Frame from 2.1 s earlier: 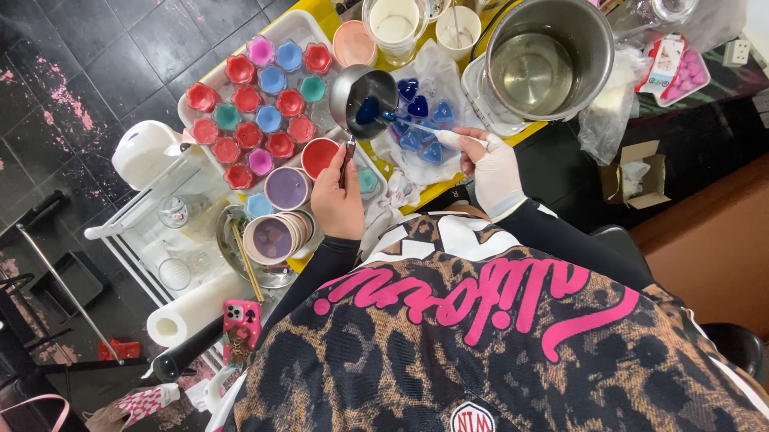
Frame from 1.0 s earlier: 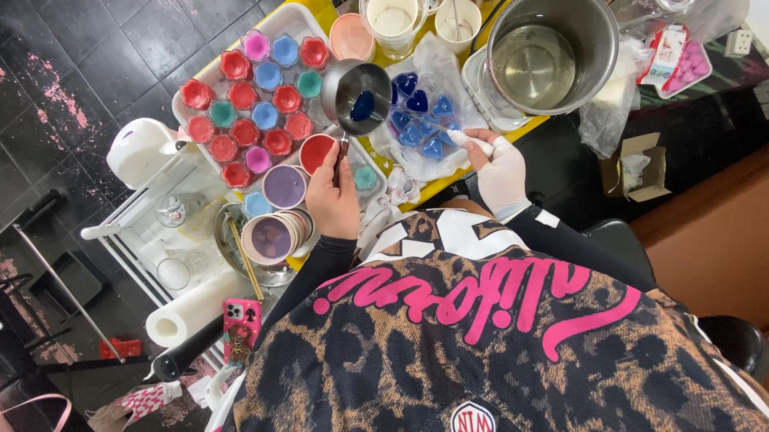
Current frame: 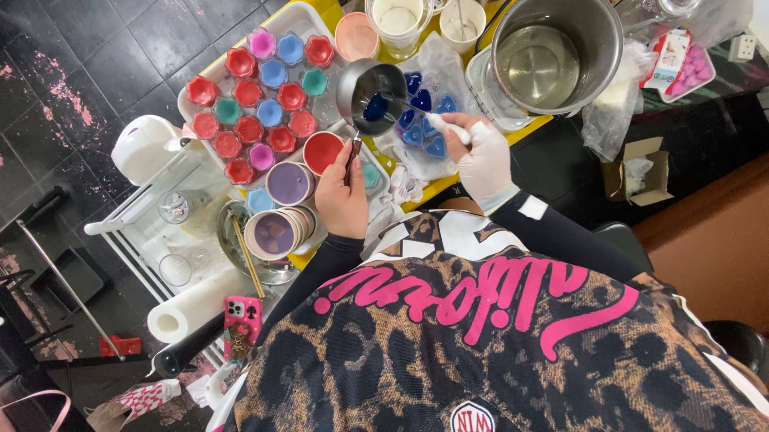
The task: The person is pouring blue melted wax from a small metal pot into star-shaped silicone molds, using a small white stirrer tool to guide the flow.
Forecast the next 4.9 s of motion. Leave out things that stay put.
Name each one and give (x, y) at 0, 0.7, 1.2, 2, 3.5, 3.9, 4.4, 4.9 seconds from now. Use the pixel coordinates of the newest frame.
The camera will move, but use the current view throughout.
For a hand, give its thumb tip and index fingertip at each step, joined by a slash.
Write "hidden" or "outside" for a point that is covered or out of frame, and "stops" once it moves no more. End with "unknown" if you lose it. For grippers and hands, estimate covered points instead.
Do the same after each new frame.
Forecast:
white-handled stirrer spoon: (433, 119) (434, 129) (457, 138) (453, 139) (454, 131) (451, 133) (454, 132) (463, 127)
right hand: (445, 132)/(443, 119) (455, 134)/(447, 127) (478, 142)/(472, 135) (466, 152)/(466, 140) (469, 144)/(468, 132) (465, 150)/(463, 138) (468, 149)/(466, 139) (477, 143)/(477, 131)

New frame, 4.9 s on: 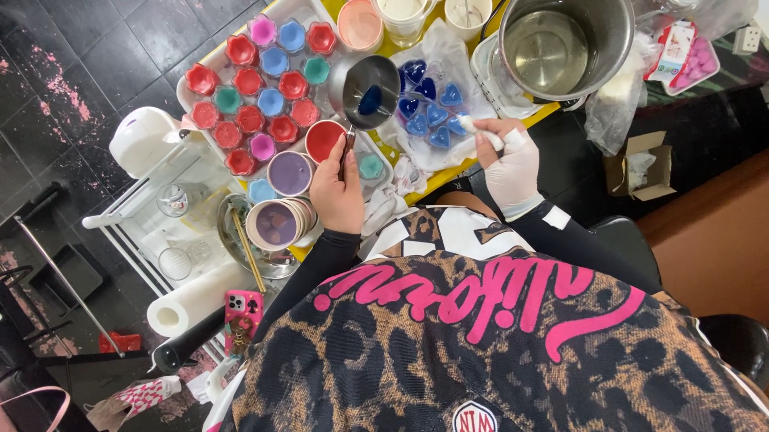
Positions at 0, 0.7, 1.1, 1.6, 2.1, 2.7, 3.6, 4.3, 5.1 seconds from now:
small metal pot with handle: (364, 91) (373, 89) (369, 90) (361, 85) (360, 85) (362, 87) (378, 86) (351, 81) (354, 83)
white-handled stirrer spoon: (464, 121) (425, 122) (436, 120) (465, 127) (462, 126) (464, 127) (427, 123) (461, 124) (462, 132)
right hand: (478, 137)/(478, 125) (443, 127)/(437, 121) (461, 124)/(452, 117) (489, 132)/(483, 125) (481, 135)/(476, 127) (480, 139)/(478, 129) (448, 126)/(439, 120) (483, 131)/(478, 122) (472, 146)/(474, 136)

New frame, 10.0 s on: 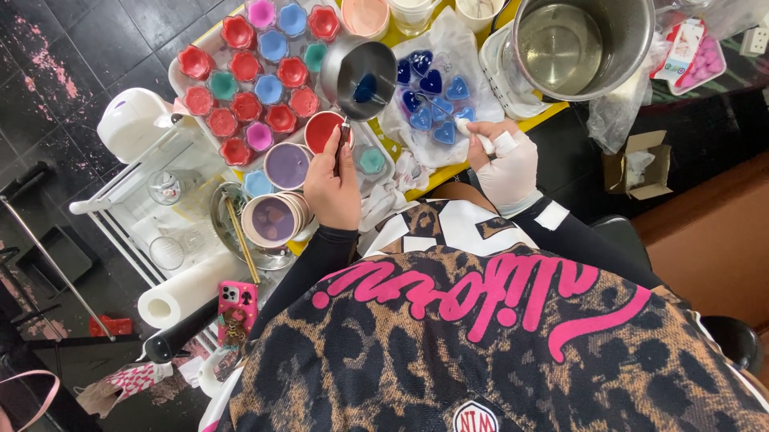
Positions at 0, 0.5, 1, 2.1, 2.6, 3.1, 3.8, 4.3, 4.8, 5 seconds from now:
white-handled stirrer spoon: (463, 125) (460, 129) (463, 125) (460, 124) (441, 109) (428, 118) (472, 116) (469, 123) (470, 121) (457, 113)
right hand: (471, 137)/(471, 128) (467, 140)/(469, 132) (472, 137)/(474, 129) (470, 136)/(471, 128) (451, 124)/(452, 111) (445, 124)/(440, 117) (496, 122)/(490, 115) (486, 135)/(484, 125) (487, 137)/(487, 126) (474, 129)/(474, 117)

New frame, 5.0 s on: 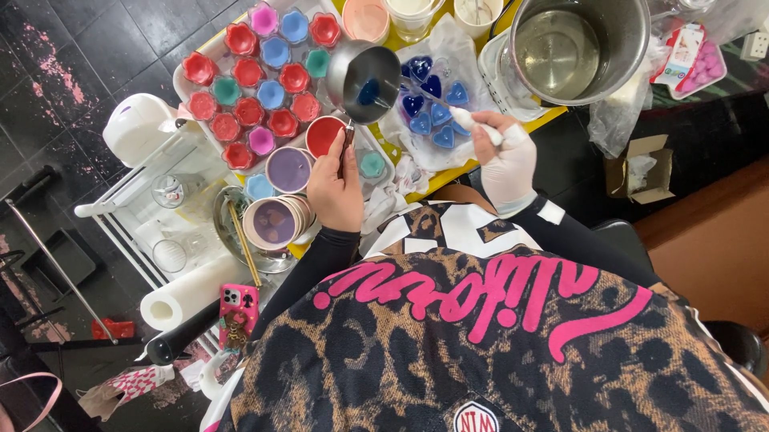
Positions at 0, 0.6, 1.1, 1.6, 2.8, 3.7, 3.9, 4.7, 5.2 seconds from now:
white-handled stirrer spoon: (459, 115) (430, 118) (463, 114) (462, 118) (464, 114) (428, 122) (434, 121) (471, 120) (466, 127)
right hand: (476, 130)/(476, 119) (453, 122)/(444, 116) (486, 119)/(480, 112) (478, 129)/(476, 120) (479, 125)/(479, 117) (447, 128)/(440, 120) (457, 124)/(450, 118) (490, 128)/(488, 120) (478, 141)/(479, 133)

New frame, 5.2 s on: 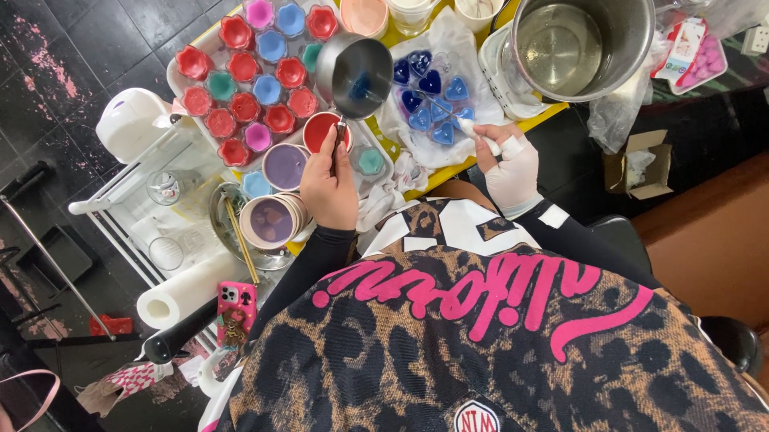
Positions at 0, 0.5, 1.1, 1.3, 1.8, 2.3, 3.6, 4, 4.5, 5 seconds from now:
small metal pot with handle: (353, 76) (350, 76) (389, 72) (436, 66) (470, 105) (452, 110) (439, 116) stops
white-handled stirrer spoon: (465, 125) (479, 119) (543, 98) (563, 82) (565, 93) (519, 98) (486, 112) (492, 117) (494, 116) (485, 123)
left hand: (342, 146)/(334, 128) (337, 147)/(330, 129) (350, 155)/(343, 133) (383, 149)/(378, 125) (416, 161)/(417, 151) (393, 155)/(391, 154) (382, 152)/(381, 149) stops
right hand: (477, 140)/(478, 131) (507, 128)/(500, 121) (597, 110)/(587, 100) (621, 98)/(614, 94) (615, 96)/(616, 87) (553, 99)/(554, 86) (511, 119)/(507, 109) (509, 122)/(509, 116) (513, 108)/(512, 103) (501, 117)/(504, 113)

